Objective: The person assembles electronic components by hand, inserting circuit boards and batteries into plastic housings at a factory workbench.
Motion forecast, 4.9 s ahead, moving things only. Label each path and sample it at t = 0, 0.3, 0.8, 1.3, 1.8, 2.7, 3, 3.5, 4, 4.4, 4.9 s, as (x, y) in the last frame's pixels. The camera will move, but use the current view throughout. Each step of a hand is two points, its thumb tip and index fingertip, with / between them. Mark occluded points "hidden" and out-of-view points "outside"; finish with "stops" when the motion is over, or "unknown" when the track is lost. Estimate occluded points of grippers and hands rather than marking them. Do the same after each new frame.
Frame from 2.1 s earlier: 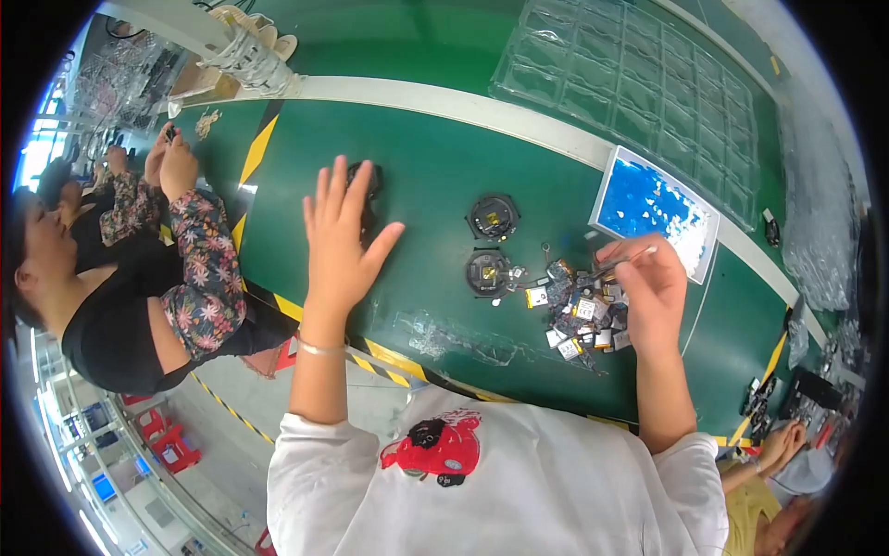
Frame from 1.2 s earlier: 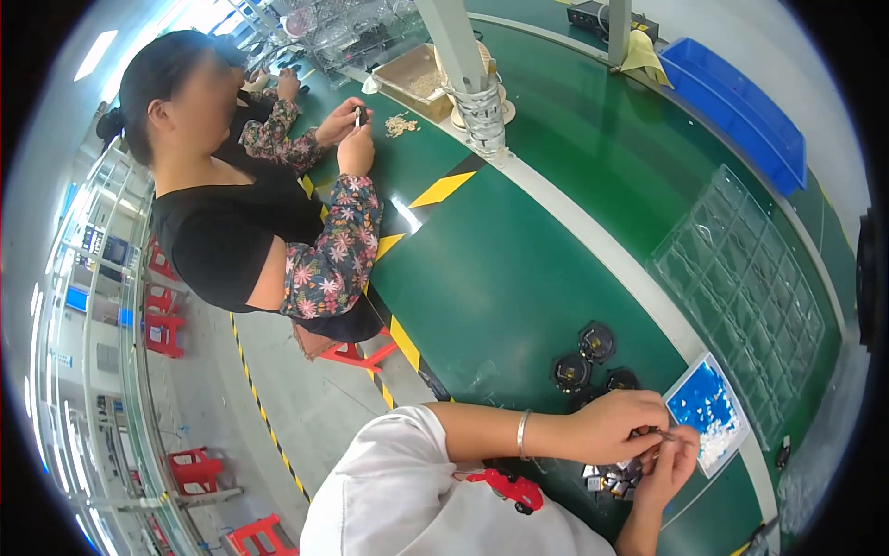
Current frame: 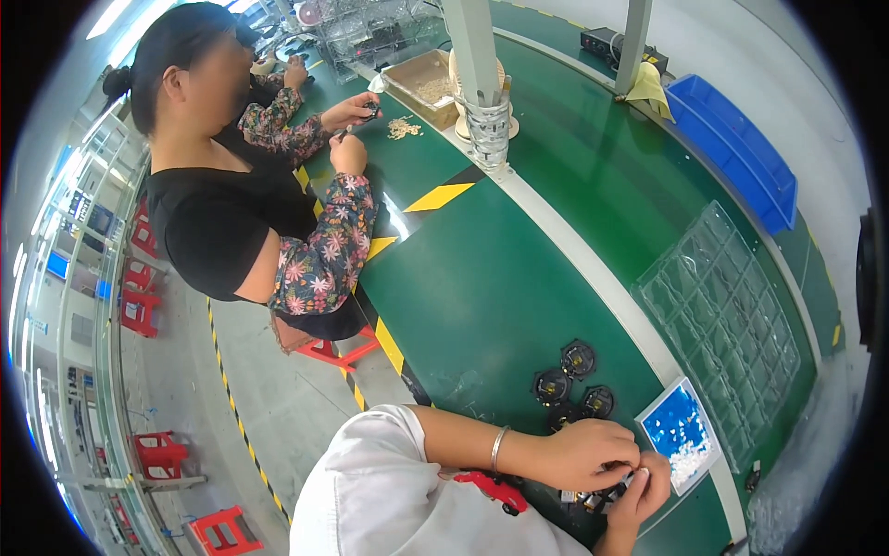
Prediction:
round black plastic housing: (597, 402) (597, 402) (597, 402) (597, 402) (597, 402) (600, 408) (615, 417) (617, 432) stops
small circuit board with wired battery: (632, 477) (629, 479) (623, 483) (609, 465) (591, 459) (643, 455) (639, 455) (639, 450) (634, 462) stops
left hand: (621, 470)/(623, 465) (637, 445)/(642, 441) (626, 472)/(624, 471) (613, 467)/(622, 464) (606, 461)/(612, 460) (593, 408)/(609, 400) (611, 427)/(627, 416) (623, 436)/(632, 427) (611, 442)/(626, 436) stops
right hand: (629, 469)/(634, 462) (612, 453)/(616, 441) (639, 464)/(636, 459) (633, 461)/(635, 450) (658, 458)/(663, 455) (634, 453)/(641, 445) (630, 454)/(641, 442) (628, 451)/(638, 443) (629, 455)/(640, 452) (626, 460)/(636, 455) (622, 455)/(633, 452)

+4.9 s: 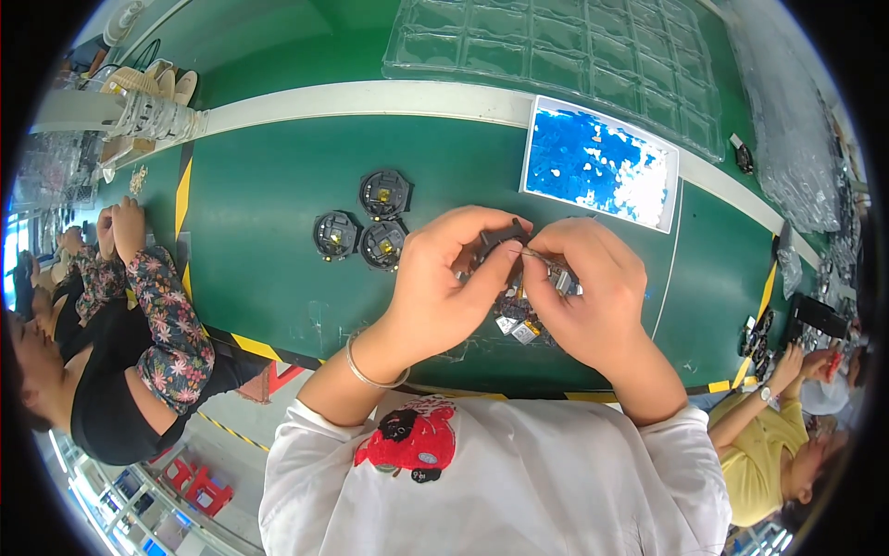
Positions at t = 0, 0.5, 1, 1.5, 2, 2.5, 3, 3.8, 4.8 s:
round black plastic housing: (495, 250) (494, 253) (533, 303) (545, 294) (479, 242) (525, 272) (549, 280) (689, 284) (747, 321)
small circuit board with wired battery: (547, 261) (558, 244) (580, 260) (536, 239) (458, 183) (519, 210) (569, 232) (652, 276) hidden
left hand: (505, 252)/(518, 224) (500, 231)/(517, 224) (532, 271)/(549, 265) (551, 261)/(556, 250) (484, 200)/(486, 200) (530, 240)/(543, 231) (546, 273)/(572, 237) (505, 236)/(505, 191) (526, 278)/(543, 259)
right hand: (535, 258)/(540, 249) (559, 259)/(561, 225) (608, 268)/(606, 252) (576, 275)/(587, 274) (551, 244)/(541, 223) (566, 255)/(571, 237) (570, 268)/(580, 260) (712, 275)/(713, 266) (571, 276)/(569, 258)

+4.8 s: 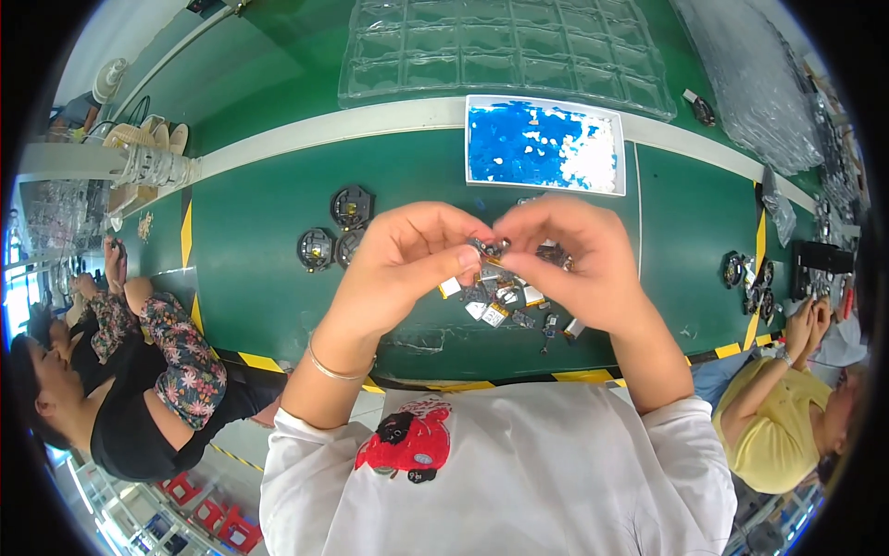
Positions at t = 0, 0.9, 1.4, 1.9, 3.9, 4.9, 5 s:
round black plastic housing: (351, 207) (351, 207) (356, 221) (437, 210) (470, 238) (441, 276) (441, 277)
small circuit board with wired battery: (489, 252) (491, 258) (526, 223) (535, 217) (529, 228) (451, 229) (455, 230)
left hand: (468, 253)/(484, 234) (490, 246)/(498, 238) (387, 211)/(369, 194) (450, 206)/(455, 179) (473, 225)/(490, 218) (467, 250)/(469, 243) (468, 251)/(470, 244)
right hand: (514, 246)/(508, 229) (569, 182)/(570, 166) (531, 234)/(526, 215) (519, 224)/(524, 212) (550, 240)/(529, 209) (496, 262)/(493, 255) (503, 255)/(497, 247)

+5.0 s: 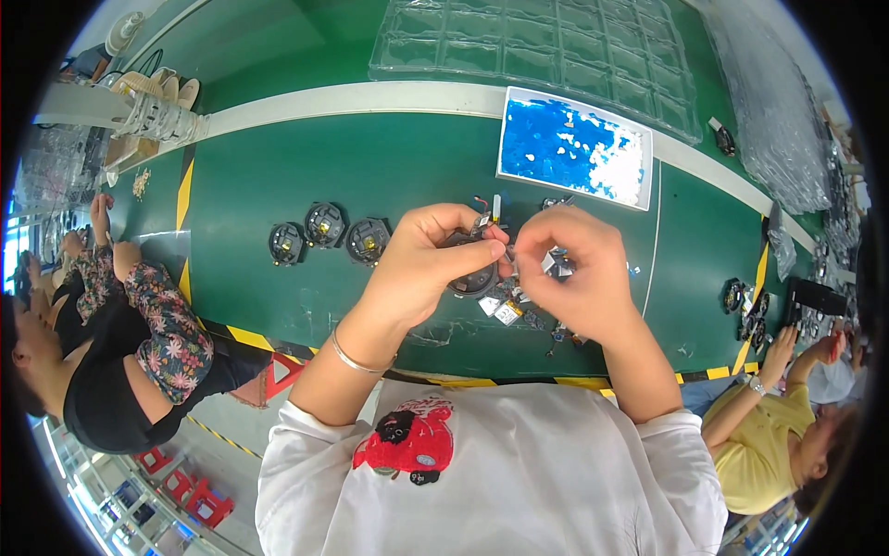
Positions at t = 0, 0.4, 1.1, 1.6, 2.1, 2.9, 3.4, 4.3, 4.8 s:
round black plastic housing: (469, 268) (463, 251) (516, 263) (513, 258) (518, 275) (601, 343) hidden hidden hidden
small circuit board with wired battery: (485, 221) (464, 196) (555, 222) (534, 213) (548, 223) (582, 329) hidden hidden hidden
small circuit board with wired battery: hidden hidden hidden hidden hidden hidden (591, 338) (520, 279) (537, 290)
left hand: (496, 244)/(498, 237) (482, 216)/(486, 219) (519, 258)/(543, 213) (521, 237)/(536, 226) (527, 247)/(550, 243) (543, 311)/(561, 304) (567, 344)/(578, 333) (508, 276)/(525, 258) (422, 287)/(404, 265)
right hand: (529, 253)/(525, 244) (526, 238)/(524, 220) (546, 252)/(554, 244) (591, 259)/(584, 246) (567, 237)/(563, 204) (605, 350)/(613, 337) (599, 333)/(600, 327) (615, 193)/(611, 166) (545, 296)/(538, 286)

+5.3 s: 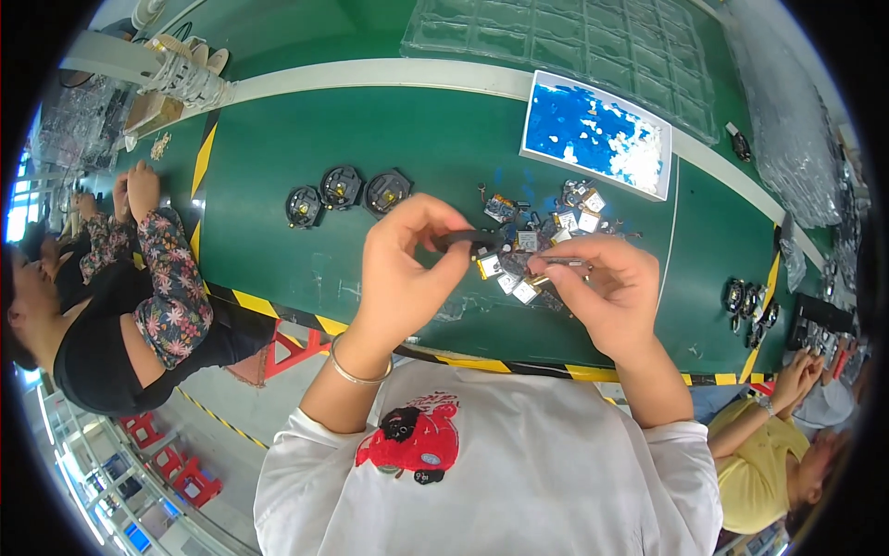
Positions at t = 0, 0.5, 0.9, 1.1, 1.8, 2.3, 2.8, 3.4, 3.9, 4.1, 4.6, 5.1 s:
round black plastic housing: (465, 240) (549, 234) (550, 234) (547, 239) (536, 234) (544, 238) (546, 235) (531, 228) (535, 240) (535, 238) (516, 287) (493, 316)
small circuit board with wired battery: (560, 263) (608, 245) (608, 246) (606, 248) (595, 244) (593, 256) (595, 255) (591, 258) (595, 243) (592, 252) (548, 244) (508, 282)
left hand: (466, 244)/(462, 216) (555, 236)/(566, 201) (554, 231)/(567, 203) (543, 233)/(567, 204) (551, 233)/(557, 213) (544, 229)/(564, 204) (548, 238)/(561, 204) (548, 219)/(558, 210) (546, 224)/(563, 224) (545, 225)/(556, 222) (553, 281)/(561, 269) (525, 310)/(525, 307)
right hand: (549, 273)/(550, 262) (588, 249)/(596, 236) (588, 247)/(599, 235) (586, 246)/(596, 237) (573, 244)/(583, 232) (577, 243)/(589, 234) (576, 242)/(588, 234) (567, 241)/(577, 222) (606, 240)/(614, 228) (605, 253)/(613, 234) (573, 301)/(581, 294) (583, 324)/(582, 313)

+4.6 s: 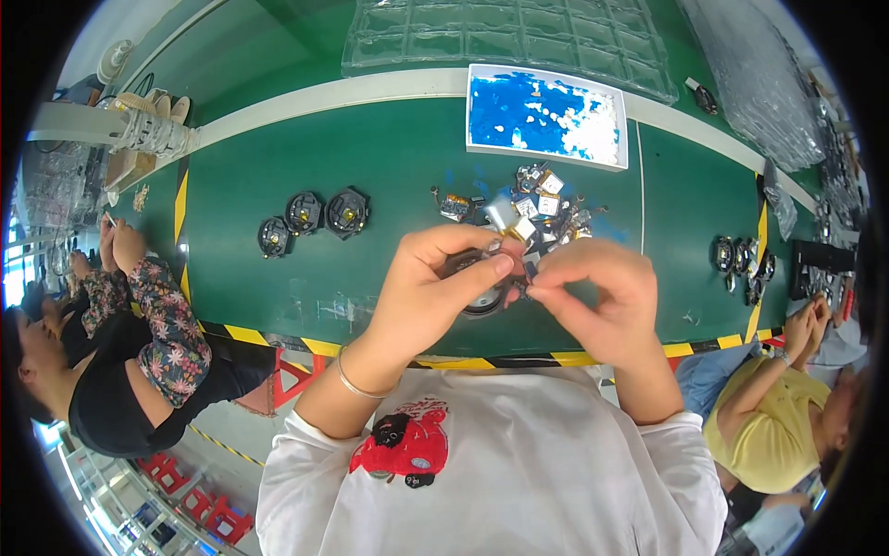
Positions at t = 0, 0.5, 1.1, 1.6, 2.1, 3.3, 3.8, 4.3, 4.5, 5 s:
round black plastic housing: (476, 282) (462, 314) (507, 283) (518, 286) (516, 292) (711, 296) stops
small circuit board with wired battery: (501, 234) (472, 278) (503, 242) (553, 258) (535, 252) hidden hidden hidden hidden hidden
small circuit board with wired battery: hidden hidden hidden hidden hidden (535, 314) (517, 325) (513, 319) (498, 317) (538, 279)
left hand: (512, 271)/(521, 257) (494, 304)/(494, 301) (506, 279)/(523, 244) (520, 286)/(542, 250) (519, 278)/(539, 260) (513, 317)/(527, 301) (506, 327)/(517, 318) (508, 313)/(516, 304) (493, 307)/(503, 295) (367, 223)/(347, 201)
right hand: (537, 288)/(543, 279) (563, 309)/(560, 298) (550, 290)/(554, 276) (540, 279)/(548, 276) (530, 295)/(550, 264) (570, 304)/(562, 275) (528, 313)/(520, 298) (535, 298)/(532, 291) (551, 277)/(548, 263) (543, 276)/(544, 262)

